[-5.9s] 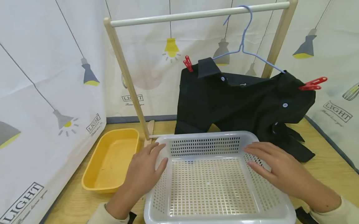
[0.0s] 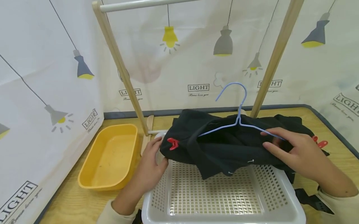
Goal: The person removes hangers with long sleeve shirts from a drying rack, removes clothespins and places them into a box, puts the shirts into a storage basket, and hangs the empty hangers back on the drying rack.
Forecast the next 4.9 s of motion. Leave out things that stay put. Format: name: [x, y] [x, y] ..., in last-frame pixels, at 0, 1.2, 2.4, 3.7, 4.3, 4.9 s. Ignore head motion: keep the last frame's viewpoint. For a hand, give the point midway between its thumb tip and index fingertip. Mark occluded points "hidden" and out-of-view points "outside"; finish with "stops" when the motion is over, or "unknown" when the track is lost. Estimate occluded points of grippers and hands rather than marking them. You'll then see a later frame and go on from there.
black long sleeve shirt: [230, 144] [229, 145] [227, 145] [224, 155] [227, 152] [226, 167]
blue wire hanger: [239, 120] [232, 122] [231, 116] [231, 121] [236, 117] [228, 132]
red clothespin: [173, 144] [177, 137] [170, 130] [166, 143] [169, 137] [160, 165]
red clothespin: [320, 143] [313, 150] [311, 144] [313, 144] [321, 143] [321, 149]
left hand: [170, 147] [171, 147] [169, 142] [158, 140] stops
right hand: [258, 139] [253, 149] [258, 146] [262, 150] [265, 149] [267, 162]

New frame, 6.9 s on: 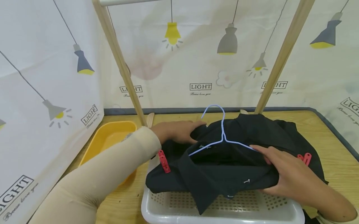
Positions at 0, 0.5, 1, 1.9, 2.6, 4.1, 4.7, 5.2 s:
blue wire hanger: [223, 136] [222, 135] [223, 134] [223, 133] [222, 133] [224, 132] [235, 126] [247, 121]
red clothespin: [164, 161] [164, 159] [164, 156] [165, 155] [164, 154] [164, 154] [168, 146] [173, 142]
red clothespin: [305, 159] [305, 158] [305, 158] [305, 157] [305, 157] [304, 157] [310, 155] [329, 154]
left hand: [203, 132] [203, 132] [203, 131] [208, 131] [207, 129] [210, 133] [208, 126] unknown
right hand: [249, 165] [249, 164] [250, 162] [249, 161] [249, 161] [250, 160] [254, 157] [272, 152]

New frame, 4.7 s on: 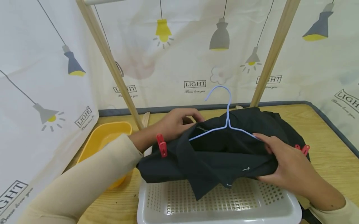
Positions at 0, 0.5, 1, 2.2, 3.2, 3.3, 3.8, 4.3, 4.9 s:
black long sleeve shirt: [224, 154] [226, 159] [226, 163] [228, 163] [232, 148] [231, 146] [225, 154] [221, 165] [213, 174]
blue wire hanger: [228, 123] [239, 117] [238, 122] [232, 127] [236, 122] [237, 123] [231, 131] [223, 138] [215, 140]
red clothespin: [162, 146] [166, 141] [168, 153] [164, 160] [164, 153] [163, 155] [150, 177] [140, 193] [141, 186]
red clothespin: [303, 150] [321, 148] [320, 146] [313, 146] [315, 145] [317, 145] [319, 149] [315, 154] [304, 155]
right hand: [248, 153] [265, 148] [266, 154] [260, 156] [261, 154] [259, 155] [262, 159] [257, 168] [246, 169]

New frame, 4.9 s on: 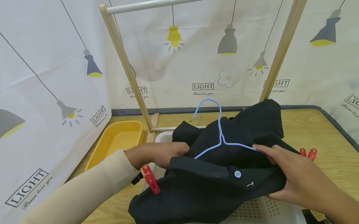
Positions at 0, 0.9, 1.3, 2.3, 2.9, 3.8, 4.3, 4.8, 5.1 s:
blue wire hanger: [222, 139] [220, 144] [221, 147] [220, 143] stops
red clothespin: [151, 179] [149, 190] [147, 196] [151, 185] [152, 185] [151, 187] [151, 185] stops
left hand: [188, 168] [203, 132] [224, 128] [222, 160] [220, 168] [230, 131] [227, 132] [228, 132] [223, 140]

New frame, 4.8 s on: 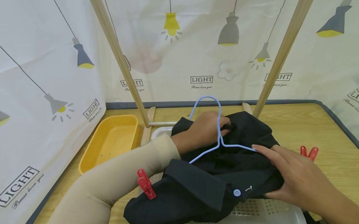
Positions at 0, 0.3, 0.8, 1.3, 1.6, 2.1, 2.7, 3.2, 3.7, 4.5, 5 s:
left hand: [227, 129] [222, 137] [220, 151] [221, 156] [220, 159] [214, 142] [204, 130] [200, 131] [201, 129] [202, 134] [199, 148]

